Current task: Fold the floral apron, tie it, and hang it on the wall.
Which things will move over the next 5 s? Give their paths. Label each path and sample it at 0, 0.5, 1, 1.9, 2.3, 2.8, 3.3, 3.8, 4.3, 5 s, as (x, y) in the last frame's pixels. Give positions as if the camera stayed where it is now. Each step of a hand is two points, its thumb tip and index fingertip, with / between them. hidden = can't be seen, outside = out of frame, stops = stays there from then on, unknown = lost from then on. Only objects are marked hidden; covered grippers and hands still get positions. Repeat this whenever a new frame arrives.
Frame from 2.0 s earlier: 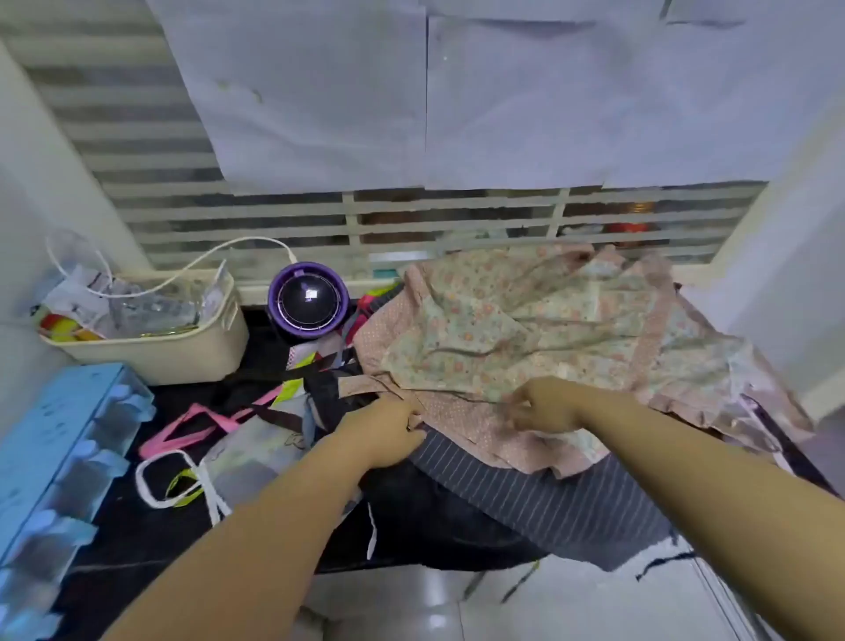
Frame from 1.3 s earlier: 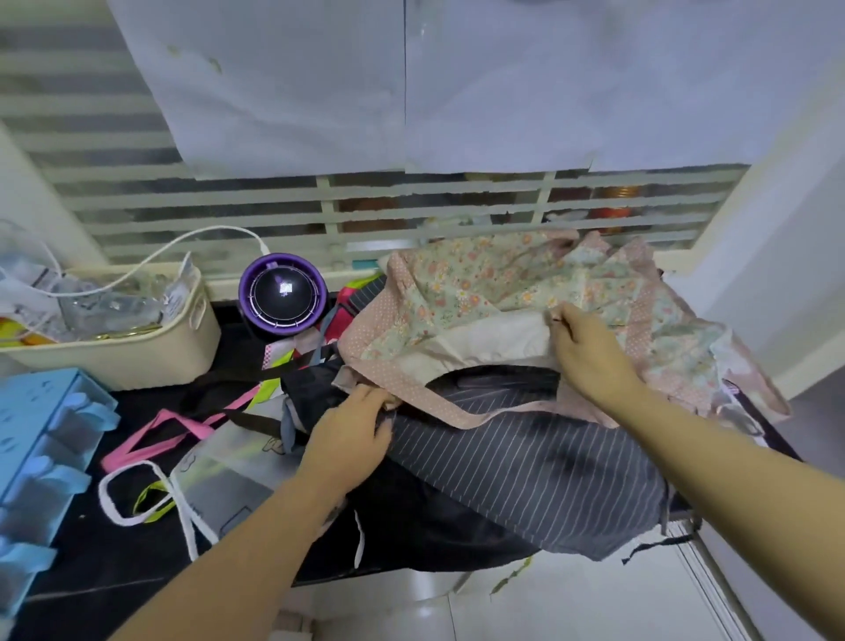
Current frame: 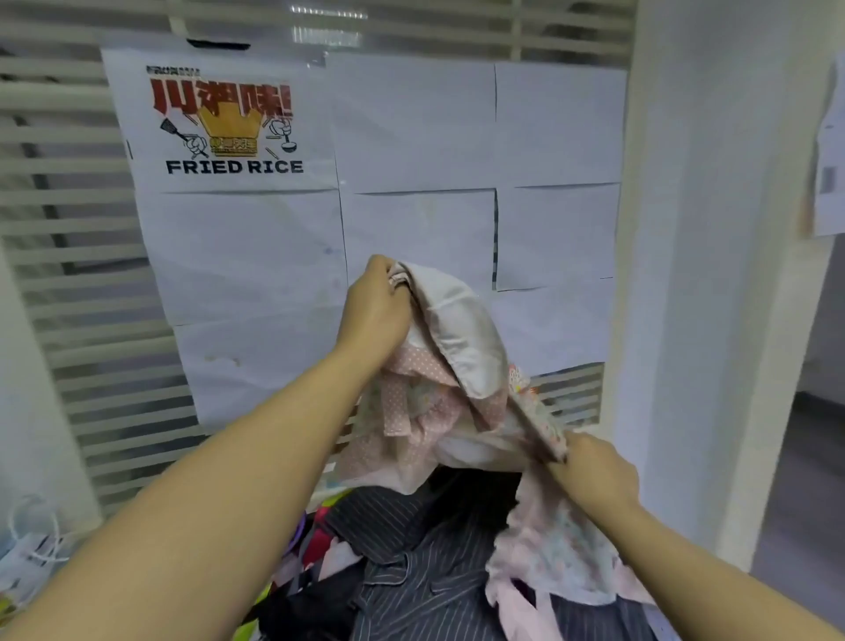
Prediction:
floral apron with pink trim: (469, 416) (495, 353) (464, 465) (413, 514) (435, 435) (433, 412) (428, 517) (430, 555) (431, 478) (428, 508)
left hand: (389, 282)/(397, 276) (293, 252)/(289, 247) (374, 378)/(364, 325) (375, 390)/(393, 390) (366, 388)/(353, 366) (307, 345)/(299, 361) (291, 447)/(287, 483) (308, 465)/(338, 477) (301, 411)/(303, 412) (291, 421)/(286, 417)
right hand: (550, 456)/(558, 456) (583, 235)/(559, 213) (471, 331)/(470, 333) (485, 492)/(489, 508) (522, 294)/(520, 302) (527, 273)/(529, 283) (508, 427)/(502, 435) (517, 466)/(503, 485) (540, 390)/(534, 361) (578, 425)/(573, 432)

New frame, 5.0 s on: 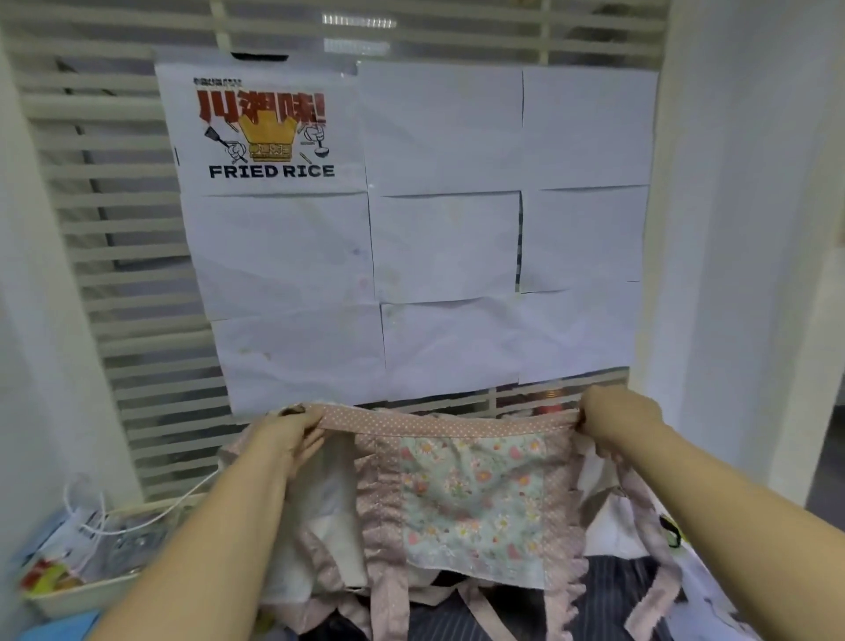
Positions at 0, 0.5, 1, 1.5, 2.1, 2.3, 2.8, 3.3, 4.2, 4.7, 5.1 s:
floral apron with pink trim: (449, 502) (444, 467) (454, 404) (484, 447) (482, 508) (473, 507) (479, 530) (482, 529) (484, 563) (487, 574) (481, 572)
left hand: (319, 413)/(315, 409) (308, 380)/(310, 354) (336, 305)/(295, 253) (336, 305)/(305, 263) (382, 448)/(366, 423) (390, 457)/(377, 431) (426, 530)/(405, 531) (444, 570)/(433, 543) outside/(384, 607) outside (343, 634)/(308, 604)
right hand: (600, 428)/(595, 434) (590, 371)/(577, 373) (642, 296)/(643, 268) (647, 284)/(644, 260) (553, 416)/(553, 406) (523, 431)/(523, 408) (545, 513)/(548, 494) (569, 539)/(555, 512) (503, 631)/(494, 604) outside outside

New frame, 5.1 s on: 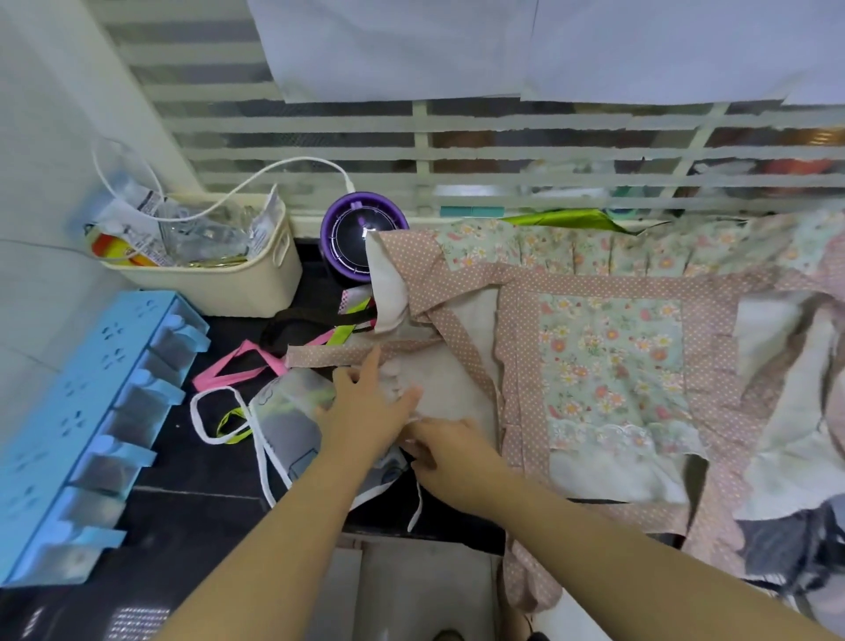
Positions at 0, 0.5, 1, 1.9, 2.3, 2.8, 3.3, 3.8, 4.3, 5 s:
floral apron with pink trim: (601, 377) (591, 380) (591, 380) (573, 370) (584, 377) (584, 387) (564, 390) (531, 365) (551, 352) (541, 349)
left hand: (413, 384)/(378, 343) (339, 428)/(350, 400) (347, 385)/(352, 376) (382, 348)/(363, 366) (380, 311)/(373, 315) (363, 343)/(347, 322) (483, 317)/(483, 284) (704, 327)/(710, 287) (758, 321)/(767, 287) (795, 308)/(784, 260)
right hand: (423, 455)/(404, 448) (445, 452)/(431, 440) (438, 368)/(415, 356) (406, 361)/(403, 322) (415, 411)/(399, 380) (404, 469)/(390, 407) (637, 373)/(627, 360) (822, 332)/(836, 306) outside outside

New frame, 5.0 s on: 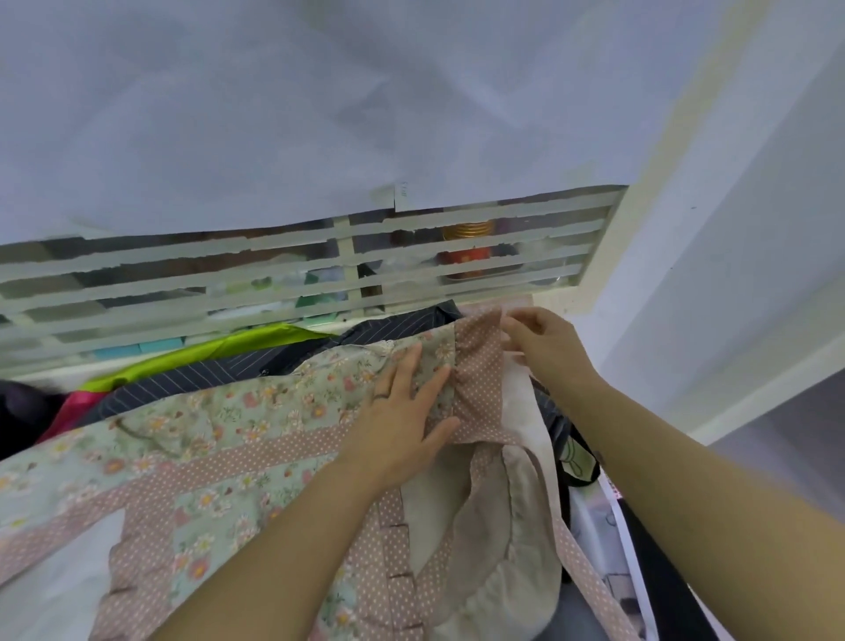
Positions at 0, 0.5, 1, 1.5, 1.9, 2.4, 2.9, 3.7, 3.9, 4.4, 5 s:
floral apron with pink trim: (257, 496) (281, 497) (278, 490) (288, 520) (288, 520) (296, 533) (293, 536) (289, 544) (288, 553) (288, 558) (309, 552)
left hand: (458, 415)/(448, 359) (481, 441)/(470, 372) (486, 436)/(471, 372) (319, 569)/(330, 523) outside outside outside outside outside outside (51, 515)/outside
right hand: (502, 319)/(498, 320) (622, 407)/(595, 404) (628, 422)/(597, 367) outside/(368, 620) outside (401, 639)/(411, 620) outside/(405, 630) outside outside outside (273, 560)/(268, 478)

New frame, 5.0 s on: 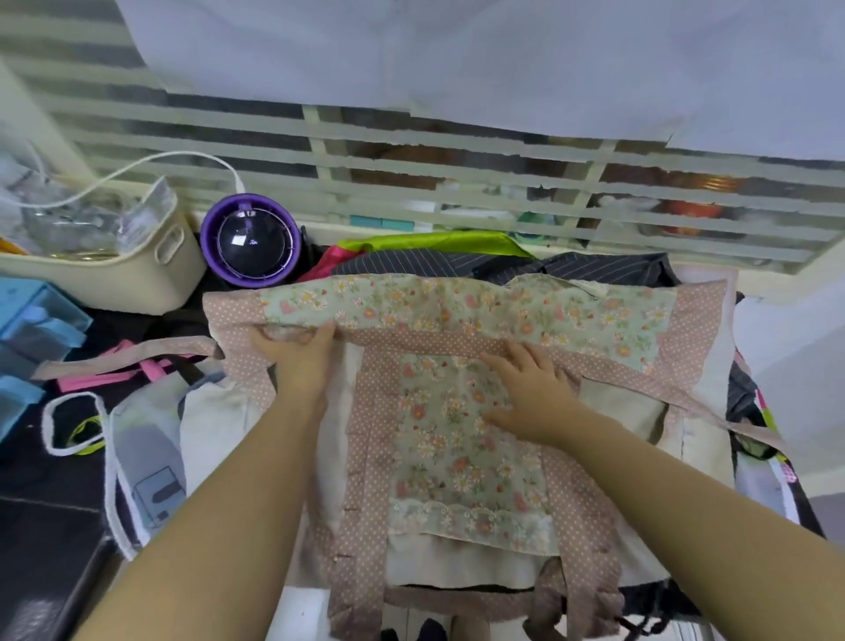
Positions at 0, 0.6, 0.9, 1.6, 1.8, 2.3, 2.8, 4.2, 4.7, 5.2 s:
floral apron with pink trim: (462, 430) (471, 420) (472, 426) (468, 427) (472, 423) (474, 422) (488, 378) (469, 455) (481, 440) (486, 440)
left hand: (334, 322)/(257, 328) (302, 324)/(229, 361) (343, 316)/(334, 338) (273, 347)/(212, 359) (321, 333)/(255, 347) (357, 325)/(355, 277) (317, 241)/(329, 231) (360, 458)/(370, 440) (417, 425)/(393, 371) (414, 394)/(384, 336)
right hand: (480, 410)/(480, 351) (484, 343)/(497, 293) (488, 369)/(499, 320) (542, 328)/(542, 310) (505, 309)/(506, 265) (537, 314)/(531, 283) (638, 251)/(630, 250) (553, 457)/(545, 422) (577, 418)/(598, 378) (594, 402)/(609, 374)

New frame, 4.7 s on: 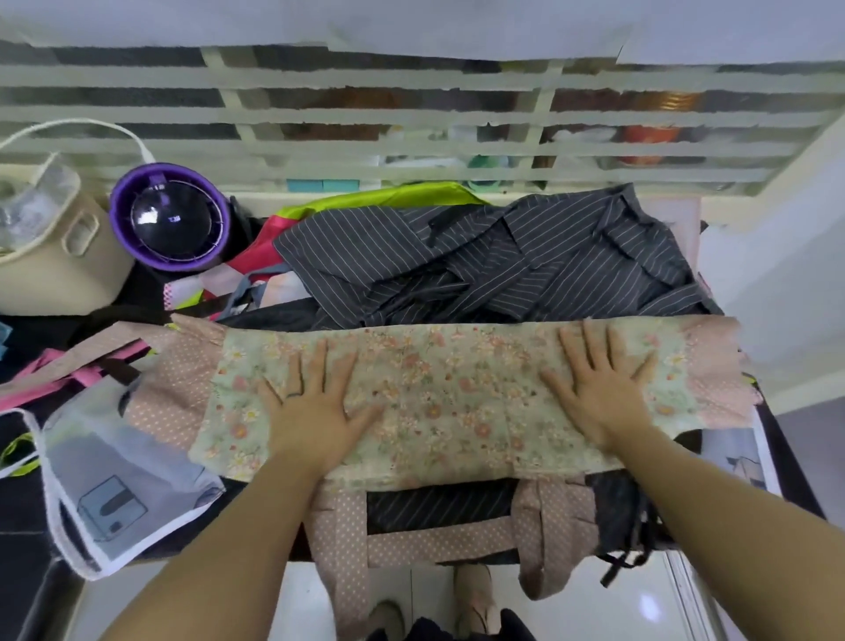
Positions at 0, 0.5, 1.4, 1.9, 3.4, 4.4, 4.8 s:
floral apron with pink trim: (449, 403) (455, 403) (442, 403) (443, 415) (456, 419) (544, 81) hidden
left hand: (380, 396)/(349, 344) (375, 364)/(337, 307) (287, 406)/(313, 386) (213, 448)/(276, 376) (448, 406)/(446, 378) unknown
right hand: (545, 367)/(564, 324) (561, 349)/(575, 319) (566, 422)/(528, 380) (608, 438)/(552, 386) (497, 471)/(476, 401) unknown

